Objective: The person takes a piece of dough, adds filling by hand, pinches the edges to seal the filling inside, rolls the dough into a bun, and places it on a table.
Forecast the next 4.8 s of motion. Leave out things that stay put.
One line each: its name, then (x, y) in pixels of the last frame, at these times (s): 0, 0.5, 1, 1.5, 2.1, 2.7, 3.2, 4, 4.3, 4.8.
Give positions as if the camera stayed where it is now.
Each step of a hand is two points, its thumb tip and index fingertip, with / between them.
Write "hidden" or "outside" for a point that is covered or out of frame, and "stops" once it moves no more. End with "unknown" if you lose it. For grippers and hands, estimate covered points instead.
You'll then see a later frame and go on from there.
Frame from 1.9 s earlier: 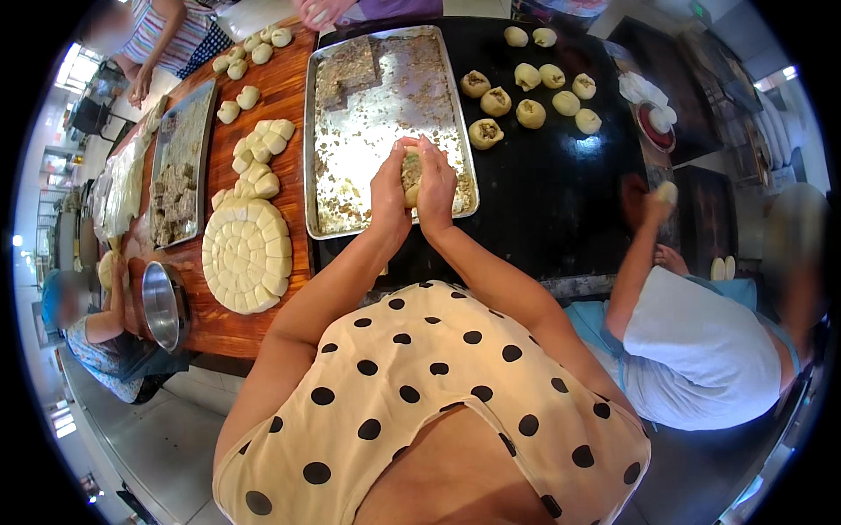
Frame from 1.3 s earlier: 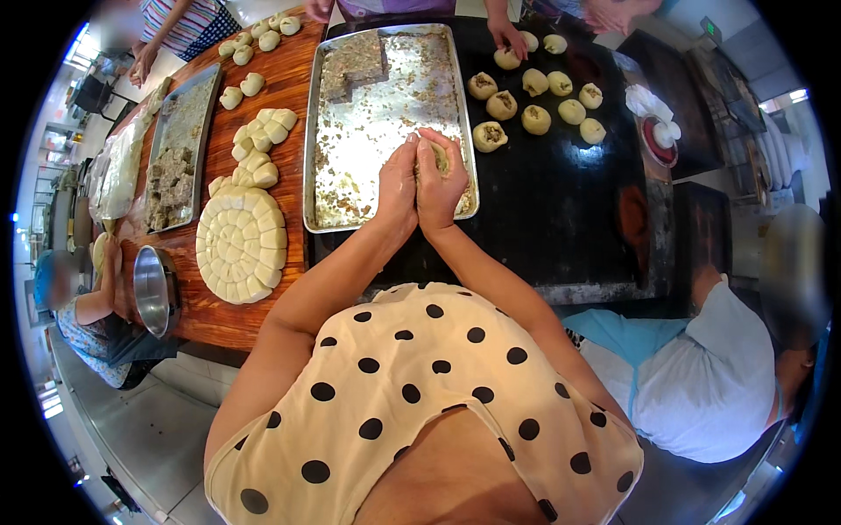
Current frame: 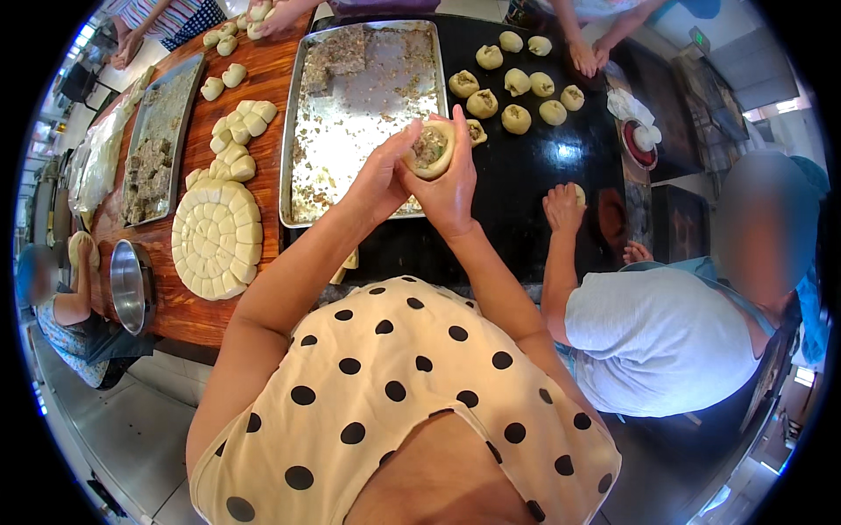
filled dough bun: (430, 148) (432, 161) (431, 191) (434, 202) (432, 201) (434, 210) (448, 210) (443, 195) (446, 188) (456, 206)
left hand: (411, 118)/(435, 125) (439, 155)/(443, 145) (429, 159)/(446, 168) (441, 198)/(454, 179) (423, 157)/(444, 151) (449, 201)/(457, 188) (459, 214)/(466, 191) (453, 184)/(462, 172) (448, 162)/(466, 171) (468, 209)/(474, 177)
right hand: (396, 169)/(462, 107) (408, 195)/(460, 124) (402, 228)/(445, 141) (403, 225)/(443, 155) (400, 207)/(433, 155) (406, 231)/(441, 160) (425, 223)/(442, 173) (419, 226)/(454, 142) (422, 214)/(470, 146) (433, 217)/(456, 163)

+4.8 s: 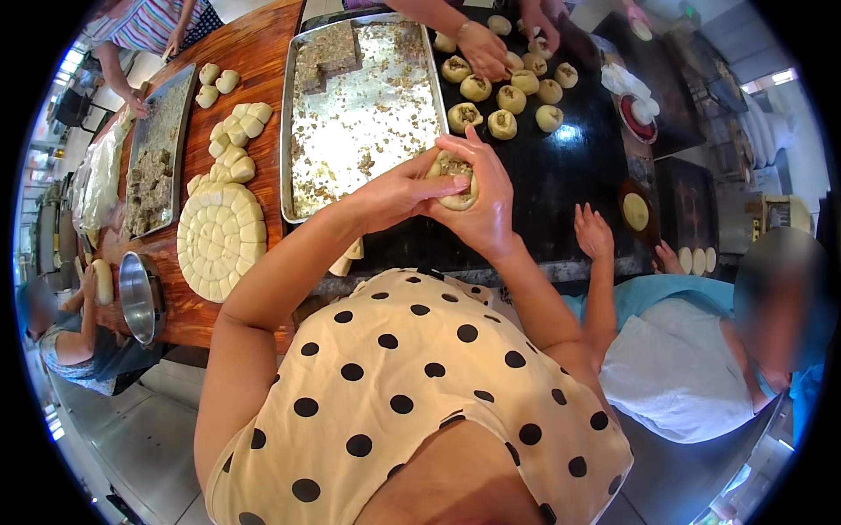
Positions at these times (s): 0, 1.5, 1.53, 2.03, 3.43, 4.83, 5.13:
filled dough bun: (453, 181) (431, 197) (434, 193) (444, 190) (434, 177) (431, 171) (430, 192)
left hand: (465, 181)/(470, 152) (420, 148)/(445, 161) (419, 144)/(447, 159) (419, 142)/(461, 148) (414, 127)/(457, 133) (408, 130)/(430, 137) (415, 159)/(428, 163)
right hand: (431, 194)/(449, 137) (431, 179)/(432, 143) (425, 189)/(433, 143) (429, 194)/(445, 157) (455, 160)/(460, 118) (413, 161)/(422, 137) (420, 175)/(407, 166)

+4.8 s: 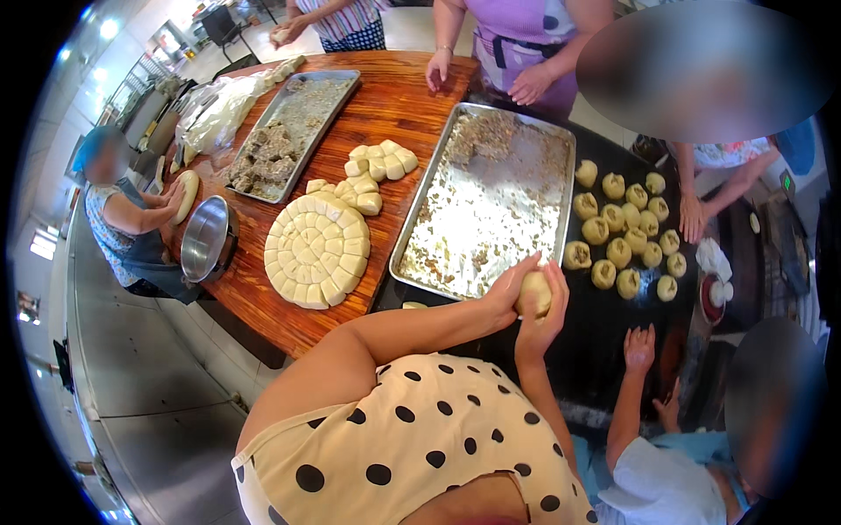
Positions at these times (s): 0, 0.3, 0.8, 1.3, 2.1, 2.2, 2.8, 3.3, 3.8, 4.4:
filled dough bun: (534, 294) (524, 311) (586, 319) (643, 324) (650, 289) stops
piece of dough: hidden hidden hidden (440, 325) (426, 320) (428, 321) (549, 360) (536, 362) (533, 365) (548, 372)
left hand: (537, 258)/(551, 271) (530, 283)/(538, 291) (478, 294)/(492, 301) (437, 293)/(443, 297) (420, 344)/(425, 300) (419, 342)/(430, 303) (453, 352)/(458, 338) (528, 362)/(530, 357) (506, 347)/(510, 352) (478, 339)/(482, 345)
right hand: (535, 292)/(549, 274) (535, 307)/(528, 293) (486, 319)/(486, 314) (670, 331)/(663, 318) (437, 338)/(441, 308) (438, 333)/(437, 309) (543, 380)/(552, 355) (564, 345)/(581, 351) (548, 343)/(573, 337) (542, 331)/(569, 326)

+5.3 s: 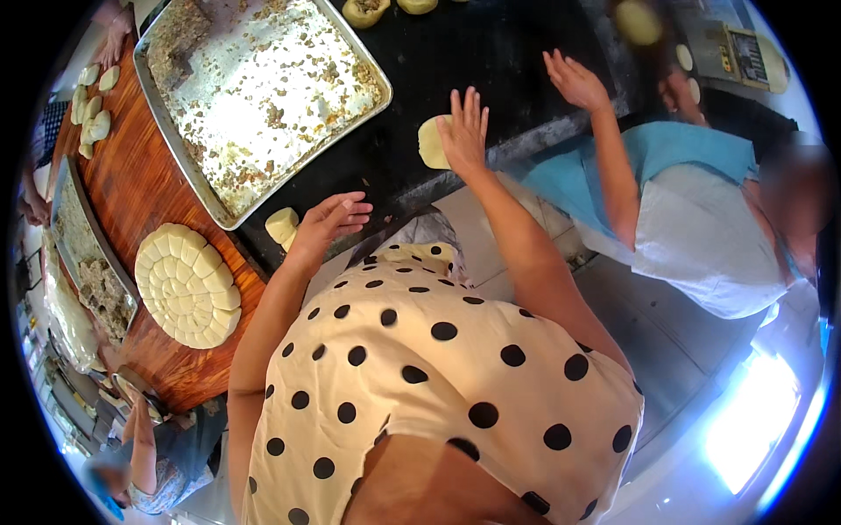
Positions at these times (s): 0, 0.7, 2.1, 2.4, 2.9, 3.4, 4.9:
piece of dough: (436, 142) (440, 146) (172, 248) (155, 222) (214, 193) (295, 95) (329, 99)
chunk of brown filling: hidden hidden (192, 52) (208, 81) (230, 154) (297, 82) (329, 89)
left hand: (347, 202)/(361, 197) (347, 150)/(360, 152) (183, 243)/(201, 214) (172, 204)/(183, 182) (206, 149)/(236, 125) (255, 81)/(279, 63) (291, 62)/(322, 82)
right hand: (439, 119)/(459, 92) (449, 140)/(450, 121) (184, 70)/(206, 39) (197, 99)/(209, 57) (250, 166)/(200, 125) (344, 31)/(306, 43) (325, 59)/(312, 55)

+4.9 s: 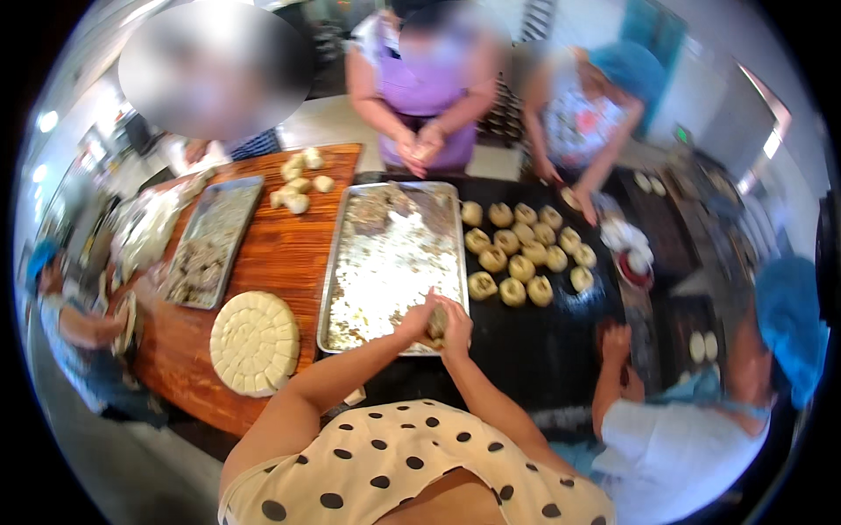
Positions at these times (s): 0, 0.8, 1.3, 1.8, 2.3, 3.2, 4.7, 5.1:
piece of dough: (435, 325) (427, 325) (426, 316) (428, 310) (422, 319) (423, 300) (430, 305) (433, 300)
chunk of brown filling: (436, 322) hidden hidden (429, 307) (422, 316) (421, 297) (429, 304) (433, 299)
left hand: (427, 293)/(433, 316) (418, 303)/(426, 304) (427, 300)/(431, 303) (420, 293)/(430, 297) (416, 292)/(424, 313) (405, 276)/(423, 288) (422, 280)/(433, 291) (429, 283)/(440, 289)
right hand: (444, 303)/(439, 297) (433, 309)/(433, 298) (442, 300)/(432, 294) (440, 295)/(435, 288) (431, 297)/(423, 298) (441, 281)/(429, 274) (431, 295)/(436, 282) (416, 318)/(448, 275)

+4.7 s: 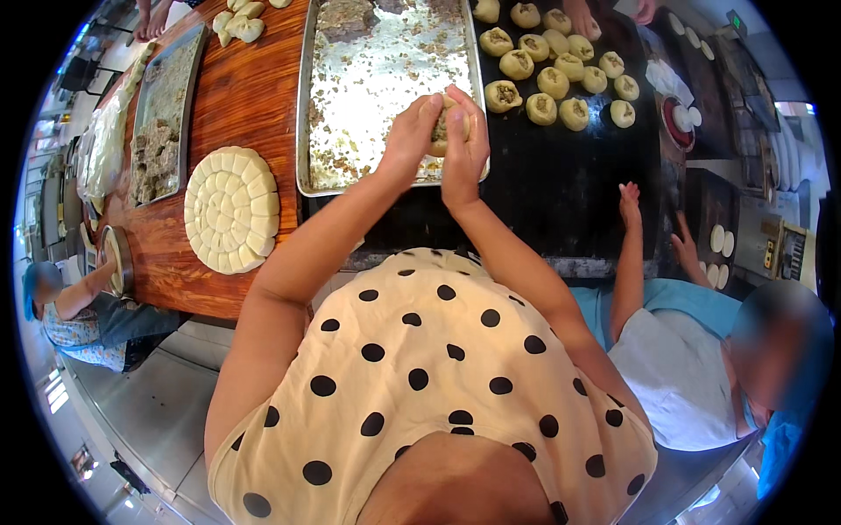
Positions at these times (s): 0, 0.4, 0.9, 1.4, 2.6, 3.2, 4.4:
piece of dough: (443, 129) (449, 123) (459, 153) (484, 169) (505, 171) (482, 150) (483, 179)
chunk of brown filling: (442, 126) (448, 121) (461, 153) (489, 171) (504, 165) (483, 144) (486, 180)
left hand: (430, 93)/(447, 106) (444, 100)/(458, 105) (471, 135)/(474, 118) (490, 158)/(500, 136) (483, 113)/(499, 110) (459, 110)/(485, 110) (492, 173)/(497, 147)
right hand: (445, 115)/(453, 96) (425, 150)/(472, 87) (429, 183)/(469, 108) (445, 184)/(500, 128) (476, 175)/(499, 118) (488, 152)/(499, 105) (455, 188)/(479, 128)

